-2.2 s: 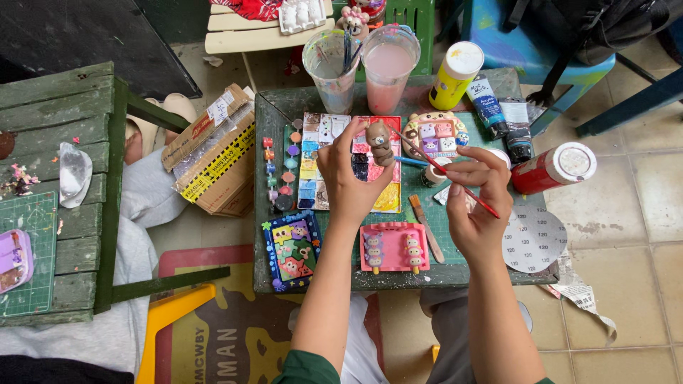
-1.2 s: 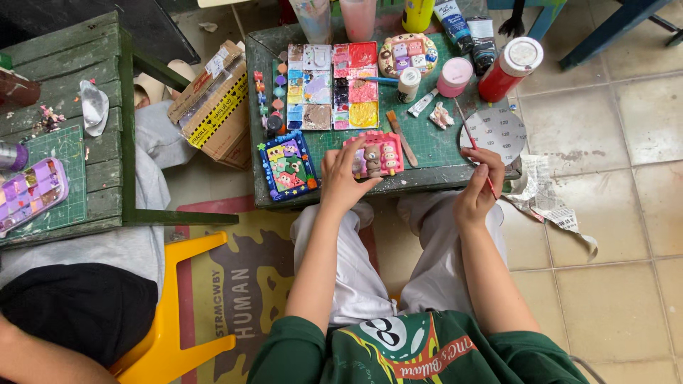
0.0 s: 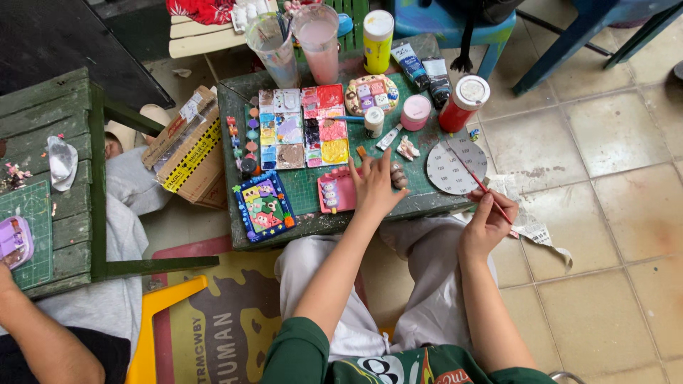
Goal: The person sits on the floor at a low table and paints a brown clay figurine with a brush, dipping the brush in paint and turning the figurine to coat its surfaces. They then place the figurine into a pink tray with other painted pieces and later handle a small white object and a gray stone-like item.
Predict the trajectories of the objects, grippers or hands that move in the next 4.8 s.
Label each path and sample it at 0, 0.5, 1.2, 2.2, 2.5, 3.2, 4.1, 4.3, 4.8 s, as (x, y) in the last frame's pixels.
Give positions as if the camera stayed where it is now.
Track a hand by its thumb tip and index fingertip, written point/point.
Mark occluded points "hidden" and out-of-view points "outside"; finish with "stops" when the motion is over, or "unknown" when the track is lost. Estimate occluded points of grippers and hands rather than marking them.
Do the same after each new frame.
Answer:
brown clay skewer figurine: (397, 175) (407, 185) stops
thin red paintbrush: (478, 182) (373, 33) (341, 15) (342, 14) (349, 5) (397, 16) (447, 161) (440, 166) (441, 165)
left hand: (407, 192)/(387, 148) (354, 100)/(332, 76) (360, 96)/(334, 57) (357, 101)/(332, 62) (360, 101)/(331, 62) (354, 97)/(333, 62) (405, 179)/(406, 161) (411, 179)/(412, 159) (417, 176)/(415, 163)
right hand: (489, 197)/(491, 195) (388, 39)/(392, 31) (349, 11)/(355, 10) (343, 3)/(357, 2) outside (410, 2)/(421, 5) (464, 156)/(455, 163) (453, 165)/(448, 170) (450, 167)/(446, 167)

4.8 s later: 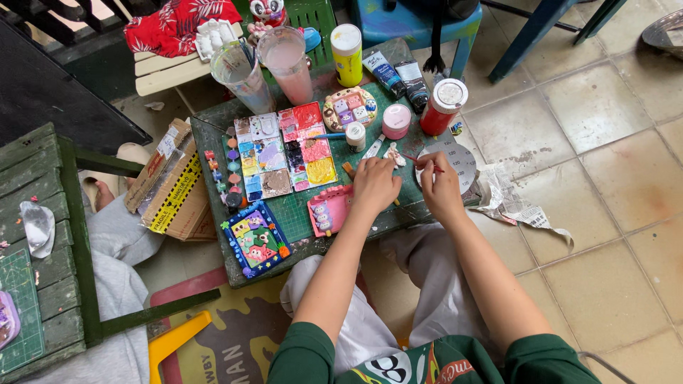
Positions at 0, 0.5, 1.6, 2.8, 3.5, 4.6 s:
thin red paintbrush: (418, 161) (422, 167) (416, 178) (420, 189) (419, 178) (280, 236)
left hand: (396, 175)/(392, 162) (397, 177)/(392, 163) (391, 175)/(387, 158) (392, 175)/(388, 158) (326, 208)/(325, 202) (290, 239)/(306, 246)
right hand: (427, 161)/(424, 162) (429, 166)/(425, 168) (431, 188)/(423, 184) (428, 201)/(420, 194) (426, 190)/(416, 183) (397, 195)/(408, 185)

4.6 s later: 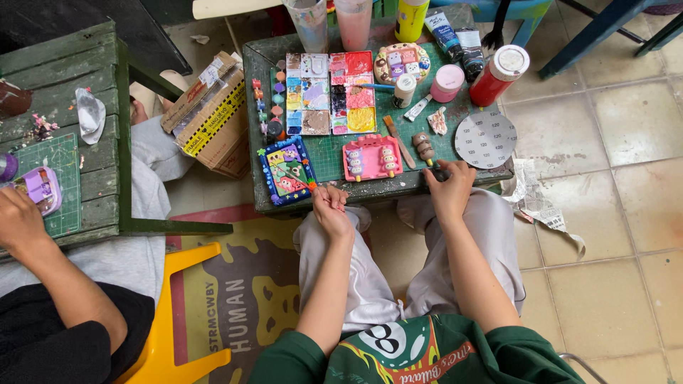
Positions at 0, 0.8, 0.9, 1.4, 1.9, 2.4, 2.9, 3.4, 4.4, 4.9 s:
brown clay skewer figurine: (424, 147) (421, 147) (424, 147) (423, 157) (375, 162) (378, 160) (380, 158) stops
thin red paintbrush: (304, 183) (308, 182) (309, 182) (315, 180) (324, 175) (329, 177) (330, 176) (328, 175) stops
left hand: (314, 188)/(327, 198) (315, 186)/(330, 196) (315, 184)/(329, 195) (331, 177)/(336, 169) (348, 176)/(346, 166) (351, 180)/(350, 169) (355, 179)/(355, 169) (353, 178)/(354, 171) (362, 175)/(351, 178) (361, 173)/(350, 177)
right hand: (426, 169)/(439, 161) (424, 158)/(430, 164) (429, 156)/(433, 161) (430, 169)/(434, 169) (382, 171)/(384, 170) (383, 171)/(385, 170) (385, 169)/(387, 167) (383, 174)/(387, 171) (396, 159)/(396, 170) (401, 161)/(399, 163)

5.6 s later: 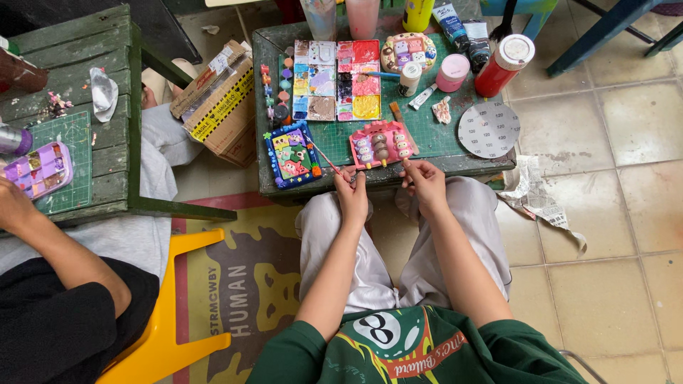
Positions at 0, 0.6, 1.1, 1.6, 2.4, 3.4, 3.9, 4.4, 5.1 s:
brown clay skewer figurine: (380, 147) (380, 147) (380, 147) (380, 147) (401, 165) (418, 184) (498, 107) (429, 135) (382, 158)
thin red paintbrush: (327, 160) (329, 163) (326, 163) (320, 161) (324, 165) (320, 156) (320, 105) (329, 136) (340, 183)
pink clay tray: (382, 144) (382, 144) (380, 145) (377, 141) (399, 163) (415, 181) (461, 109) (429, 130) (382, 156)
pink clay skewer figurine: (401, 144) (397, 143) (397, 143) (397, 143) (426, 159) (448, 181) (526, 108) (464, 137) (400, 159)
left hand: (362, 166)/(351, 171) (363, 167)/(355, 168) (354, 160)/(350, 168) (347, 155)/(343, 166) (365, 200)/(353, 175) (398, 207)/(366, 159) (409, 149)/(375, 147) (379, 154)/(363, 165) (353, 176)/(358, 172)
right hand: (405, 158)/(402, 162) (400, 152)/(398, 160) (414, 145)/(407, 152) (407, 140)/(398, 147) (450, 169)/(435, 165) (442, 218)/(452, 134) (540, 111)/(483, 86) (441, 167)/(473, 92) (394, 184)/(407, 134)

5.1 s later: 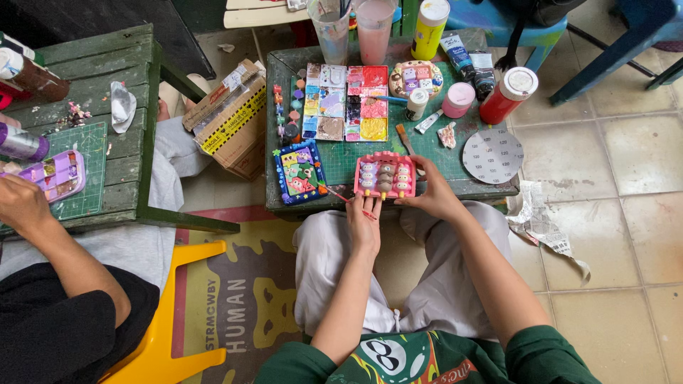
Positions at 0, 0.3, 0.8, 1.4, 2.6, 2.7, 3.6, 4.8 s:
brown clay skewer figurine: (385, 177) (374, 166) stops
thin red paintbrush: (344, 199) (339, 197) (333, 202) (457, 127) outside outside (522, 49) (470, 146)
pink clay tray: (385, 175) (374, 164) stops
pink clay skewer figurine: (403, 178) (389, 165) stops
left hand: (356, 192)/(361, 189) (359, 193)/(358, 188) (346, 203)/(353, 192) (416, 148)/(415, 139) (378, 86)/(364, 58) (379, 79)/(365, 46) (407, 140)/(400, 125) (445, 189)/(441, 157)
right hand: (397, 203)/(411, 154) (387, 190)/(396, 142) (388, 190)/(400, 159) (478, 167)/(475, 159) outside outside (535, 43)/(531, 57) (470, 162)/(468, 160)

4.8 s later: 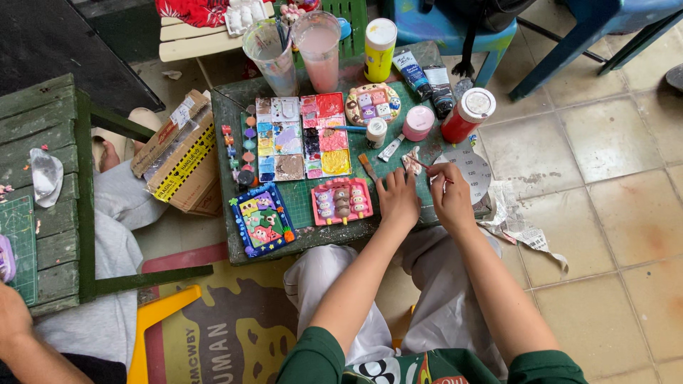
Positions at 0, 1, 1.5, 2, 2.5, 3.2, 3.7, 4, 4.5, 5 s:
thin red paintbrush: (431, 170) (424, 169) (429, 169) (428, 171) (417, 172) (412, 180) stops
gray sandpaper disc: (465, 176) (465, 176) (465, 176) (465, 176) (465, 176) (450, 160) (406, 234) (409, 260) (428, 227) (447, 167)
left hand: (416, 199)/(408, 168) (385, 191)/(376, 170) (293, 160)/(286, 163) (296, 151)/(305, 151) (307, 174)/(296, 165) (350, 204)/(345, 188) (381, 226)/(383, 213) (396, 250)/(385, 226) (319, 224)/(313, 214) (277, 217)/(231, 196)
right hand: (436, 174)/(433, 173) (428, 177)/(426, 174) (433, 178)/(427, 171) (434, 176)/(427, 170) (425, 180)/(421, 171) (466, 173)/(473, 171) (419, 246)/(440, 221) (420, 262)/(420, 248) (448, 214)/(446, 190) (459, 147)/(475, 140)

